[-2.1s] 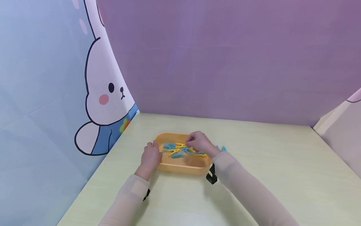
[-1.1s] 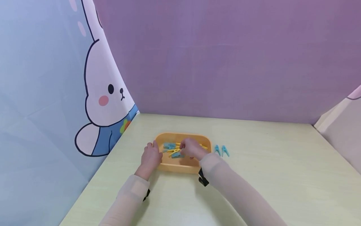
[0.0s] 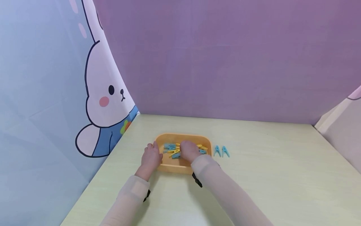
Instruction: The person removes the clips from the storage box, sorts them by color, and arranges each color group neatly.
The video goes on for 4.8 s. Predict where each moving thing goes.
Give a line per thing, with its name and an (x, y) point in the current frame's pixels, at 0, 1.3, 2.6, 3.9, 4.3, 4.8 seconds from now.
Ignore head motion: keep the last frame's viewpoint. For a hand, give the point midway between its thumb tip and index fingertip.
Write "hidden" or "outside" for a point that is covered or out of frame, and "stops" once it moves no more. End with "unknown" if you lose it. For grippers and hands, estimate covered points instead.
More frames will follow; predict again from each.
blue clothespin: (177, 156) (183, 149) (221, 137) (236, 149) (235, 151) (234, 152)
right hand: (181, 154) (188, 151) (224, 139) (239, 153) (238, 156) (237, 156)

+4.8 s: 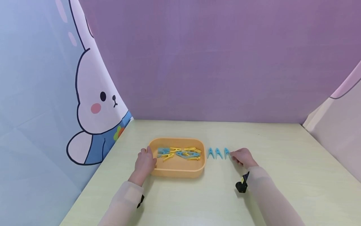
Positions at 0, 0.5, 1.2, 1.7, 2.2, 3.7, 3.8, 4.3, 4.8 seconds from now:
right hand: (230, 156) (230, 157) (230, 148) (214, 140) (197, 141) (183, 154) (183, 154) (185, 155) (186, 153)

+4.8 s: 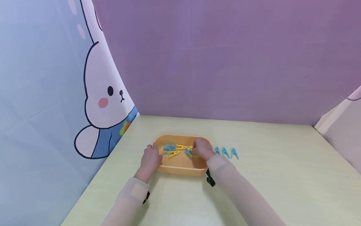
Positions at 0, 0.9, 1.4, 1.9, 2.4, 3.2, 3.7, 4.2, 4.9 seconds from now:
blue clothespin: (189, 153) (193, 149) (202, 142) (210, 140) (219, 138) (232, 141) (239, 144) (242, 147) (243, 152)
right hand: (193, 151) (197, 148) (206, 146) (215, 144) (222, 143) (236, 146) (243, 149) (244, 151) (246, 155)

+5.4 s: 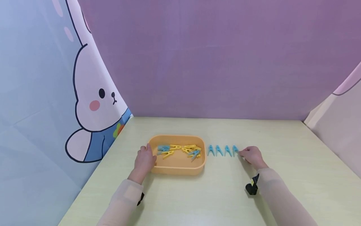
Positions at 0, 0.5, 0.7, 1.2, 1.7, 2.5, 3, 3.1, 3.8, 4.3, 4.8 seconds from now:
right hand: (240, 155) (241, 156) (240, 156) (234, 146) (220, 144) (203, 146) (197, 149) (196, 150) (192, 154) stops

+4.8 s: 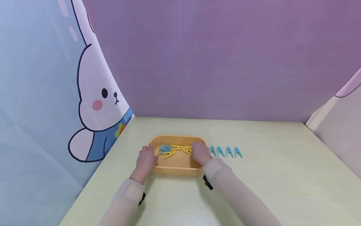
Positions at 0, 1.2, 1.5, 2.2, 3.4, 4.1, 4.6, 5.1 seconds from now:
blue clothespin: hidden (188, 152) (188, 150) (194, 144) (214, 137) (227, 137) (235, 138) (243, 142)
right hand: (193, 152) (191, 155) (191, 153) (194, 147) (215, 141) (228, 140) (237, 141) (244, 145)

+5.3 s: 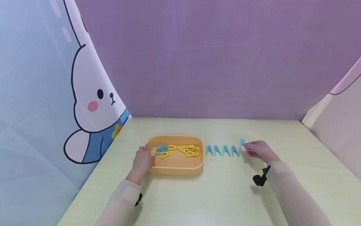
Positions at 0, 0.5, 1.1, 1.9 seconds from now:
blue clothespin: (243, 143) (244, 149) stops

